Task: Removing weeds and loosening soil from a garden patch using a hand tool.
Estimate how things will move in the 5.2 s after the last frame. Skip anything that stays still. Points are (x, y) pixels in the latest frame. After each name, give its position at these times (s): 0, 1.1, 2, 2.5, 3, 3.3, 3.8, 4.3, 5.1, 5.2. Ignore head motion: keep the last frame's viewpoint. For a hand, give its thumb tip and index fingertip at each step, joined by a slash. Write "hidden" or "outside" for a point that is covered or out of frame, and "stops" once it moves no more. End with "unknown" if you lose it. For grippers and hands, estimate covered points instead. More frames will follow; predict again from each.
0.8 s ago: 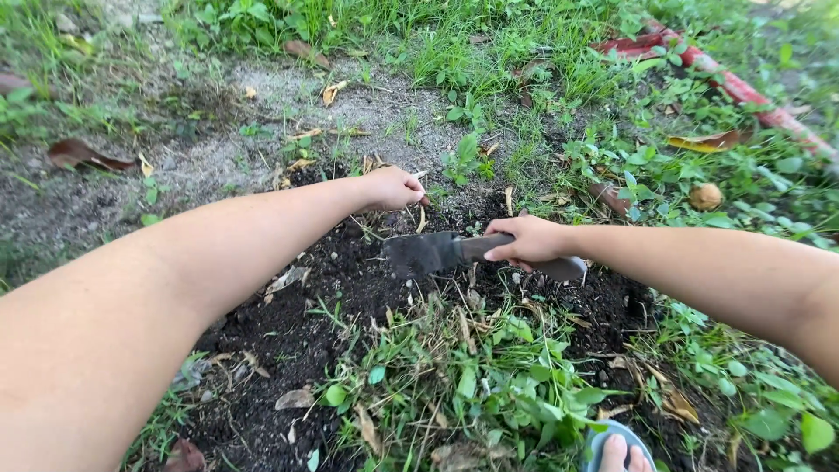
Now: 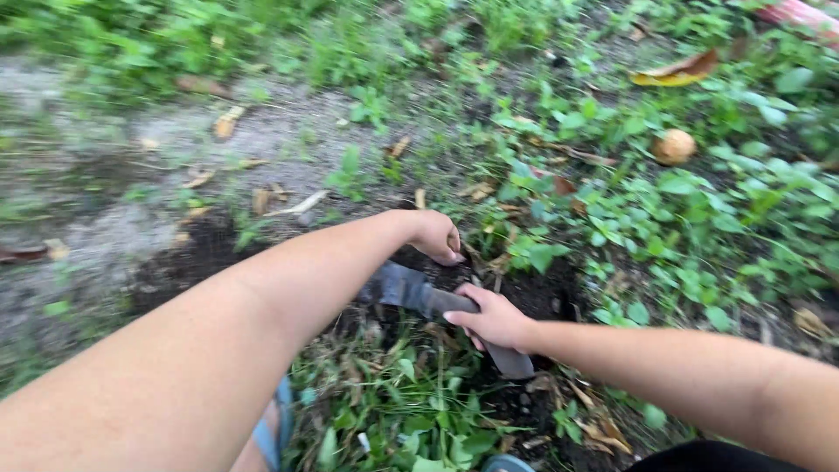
hand tool with dark blade and brown handle: (443, 304) (432, 330) (440, 325) (525, 251) (444, 325) (439, 316) (461, 286) stops
clump of green weeds with roots and dry leaves: hidden (367, 157) (422, 254) (296, 151) (387, 214) (386, 213) (317, 170) (249, 154) (362, 284) (362, 333)
left hand: (448, 264)/(448, 255) (357, 132)/(365, 134) (419, 261)/(423, 256) (301, 167)/(299, 158) (374, 225)/(382, 211) (373, 221)/(379, 212) (329, 167)/(331, 169) (235, 160)/(226, 139) (352, 226)/(339, 191) (360, 247)/(351, 199)
right hand: (449, 314)/(450, 307) (452, 340)/(450, 335) (456, 332)/(461, 329) (533, 259)/(526, 263) (431, 311)/(439, 323) (426, 309)/(429, 312) (461, 301)/(464, 298) (456, 291)/(462, 292) stops

